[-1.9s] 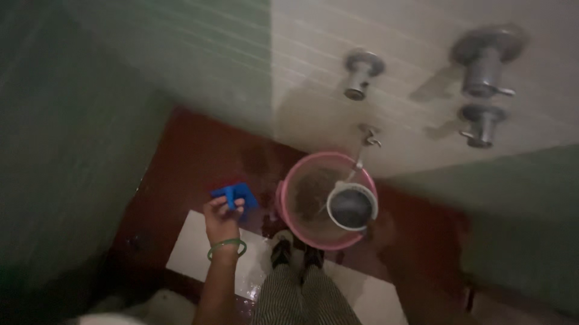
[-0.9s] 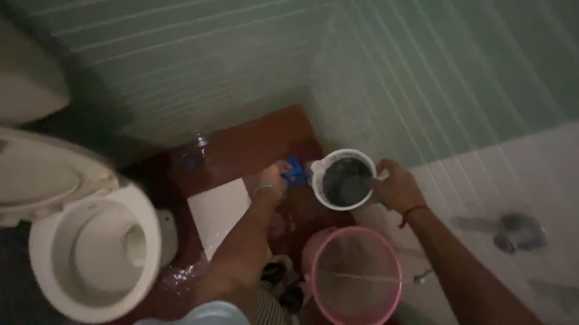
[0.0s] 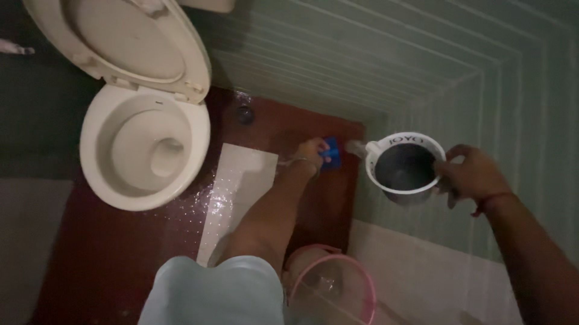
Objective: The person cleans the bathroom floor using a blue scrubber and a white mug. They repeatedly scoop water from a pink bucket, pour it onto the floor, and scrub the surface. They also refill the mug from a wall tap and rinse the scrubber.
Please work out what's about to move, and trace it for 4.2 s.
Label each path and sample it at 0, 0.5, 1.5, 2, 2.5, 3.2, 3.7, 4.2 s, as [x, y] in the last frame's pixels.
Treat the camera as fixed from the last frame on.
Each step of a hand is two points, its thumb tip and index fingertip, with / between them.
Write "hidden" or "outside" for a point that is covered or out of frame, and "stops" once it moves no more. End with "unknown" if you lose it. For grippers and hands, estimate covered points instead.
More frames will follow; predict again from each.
blue scrubber with red pad: [330, 153] [323, 141] [332, 148] [327, 155] [324, 145] [333, 149] [313, 144] [318, 170]
white-rimmed dark mug: [405, 166] [393, 145] [386, 165] [377, 164] [371, 153] [416, 156] [417, 292] outside
left hand: [325, 159]/[327, 151] [320, 148]/[319, 138] [327, 153]/[327, 145] [324, 161]/[324, 152] [318, 153]/[318, 142] [327, 152]/[330, 144] [307, 150]/[310, 138] [306, 174]/[316, 165]
right hand: [439, 169]/[443, 164] [424, 139]/[436, 132] [409, 157]/[423, 155] [397, 161]/[414, 152] [385, 151]/[402, 140] [429, 166]/[457, 160] [428, 323]/[433, 317] outside

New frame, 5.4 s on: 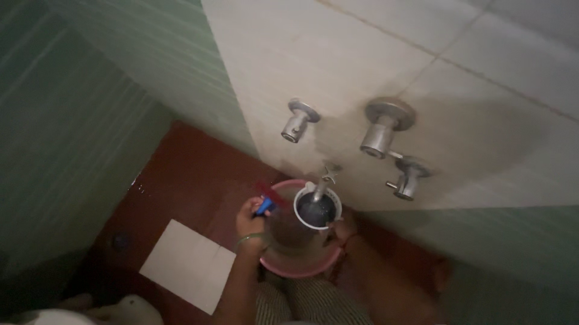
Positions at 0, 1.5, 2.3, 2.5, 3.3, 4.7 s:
blue scrubber with red pad: [270, 200] [199, 238] [190, 243] [189, 243] [196, 239] [238, 201]
left hand: [262, 216]/[264, 203] [199, 256]/[193, 241] [193, 260]/[186, 248] [191, 260]/[184, 248] [197, 253]/[190, 240] [228, 209]/[232, 198]
right hand: [325, 222]/[321, 212] [327, 223]/[326, 218] [329, 221]/[328, 222] [331, 221]/[328, 218] [328, 223]/[330, 220] [320, 234]/[333, 224]

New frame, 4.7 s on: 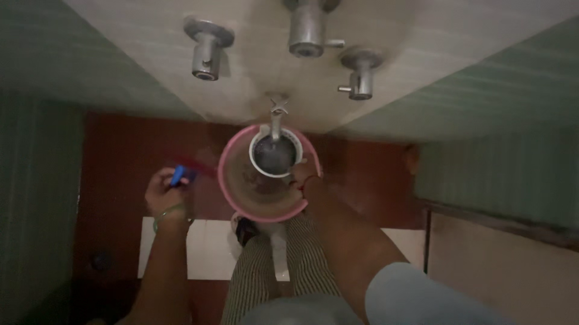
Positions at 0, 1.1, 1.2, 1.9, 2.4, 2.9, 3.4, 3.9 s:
blue scrubber with red pad: [186, 172] [164, 193] [154, 201] [110, 220] [87, 226] [102, 250] [88, 225] [20, 189]
white-rimmed dark mug: [276, 153] [282, 158] [284, 158] [224, 177] [168, 152] [226, 165] [201, 162] [84, 131]
left hand: [181, 185]/[178, 171] [153, 211]/[154, 194] [143, 208]/[141, 193] [112, 223]/[108, 222] [89, 233]/[91, 228] [110, 263]/[106, 255] [97, 230]/[90, 227] [21, 190]/[28, 190]
right hand: [290, 168]/[300, 154] [292, 172]/[292, 164] [293, 173]/[293, 166] [226, 171]/[235, 162] [190, 159]/[195, 158] [244, 166]/[246, 155] [197, 147]/[211, 153] [75, 125]/[94, 124]

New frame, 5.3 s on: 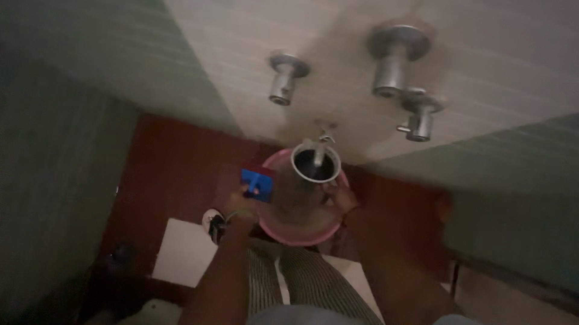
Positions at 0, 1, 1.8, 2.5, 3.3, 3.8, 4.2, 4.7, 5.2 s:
blue scrubber with red pad: [257, 182] [259, 184] [253, 183] [261, 174] [256, 167] [250, 164] [243, 165] [242, 165] [251, 163]
left hand: [258, 201]/[257, 193] [262, 192]/[260, 188] [253, 198]/[255, 193] [255, 186]/[258, 184] [252, 181]/[251, 177] [246, 179]/[242, 171] [238, 178]/[236, 172] [237, 177]/[240, 171] [239, 177]/[241, 170]
right hand: [324, 187]/[327, 169] [323, 186]/[323, 167] [330, 185]/[331, 174] [326, 190]/[321, 183] [331, 188]/[334, 172] [332, 192]/[337, 172] [330, 190]/[332, 172] [334, 183]/[333, 173] [341, 186]/[337, 178]

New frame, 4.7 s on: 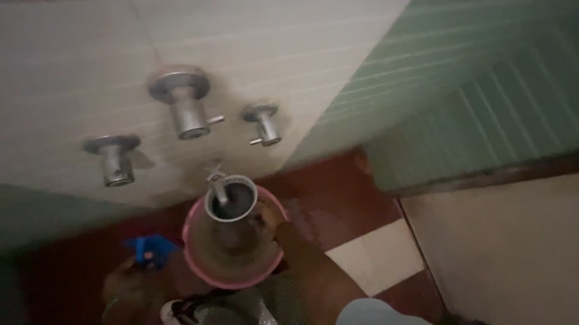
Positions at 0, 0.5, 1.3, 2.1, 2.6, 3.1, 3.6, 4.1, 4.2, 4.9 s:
blue scrubber with red pad: [152, 247] [164, 237] [146, 225] [140, 236] [141, 231] [151, 226] [142, 230] [128, 249] [117, 258] [126, 263]
white-rimmed dark mug: [233, 202] [234, 204] [235, 202] [232, 204] [233, 200] [236, 200] [237, 201] [223, 222] [221, 221] [240, 236]
left hand: [154, 262]/[153, 254] [158, 259]/[157, 250] [149, 242]/[142, 241] [133, 250]/[130, 250] [132, 249]/[129, 245] [143, 245]/[137, 248] [138, 246]/[135, 245] [120, 271]/[121, 268] [111, 277]/[110, 272] [119, 289]/[119, 284]
right hand: [252, 206]/[246, 199] [258, 207]/[252, 201] [261, 208]/[257, 201] [256, 214]/[252, 206] [256, 202]/[251, 199] [255, 207]/[251, 203] [259, 208]/[255, 205] [248, 224]/[244, 223] [245, 226]/[242, 225] [270, 242]/[266, 236]

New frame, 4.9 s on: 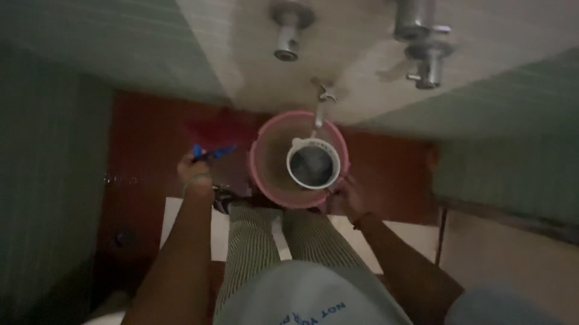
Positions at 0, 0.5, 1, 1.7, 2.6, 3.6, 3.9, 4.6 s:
blue scrubber with red pad: [215, 137] [235, 122] [137, 156] outside outside outside outside outside
white-rimmed dark mug: [313, 164] [338, 140] [236, 75] outside outside outside outside outside
left hand: [203, 156]/[205, 151] [218, 151]/[222, 133] [136, 180]/[132, 174] outside outside outside outside outside
right hand: [338, 182]/[334, 176] [377, 165]/[368, 148] [305, 94]/[284, 71] [29, 113]/[3, 95] outside outside outside [2, 187]/outside

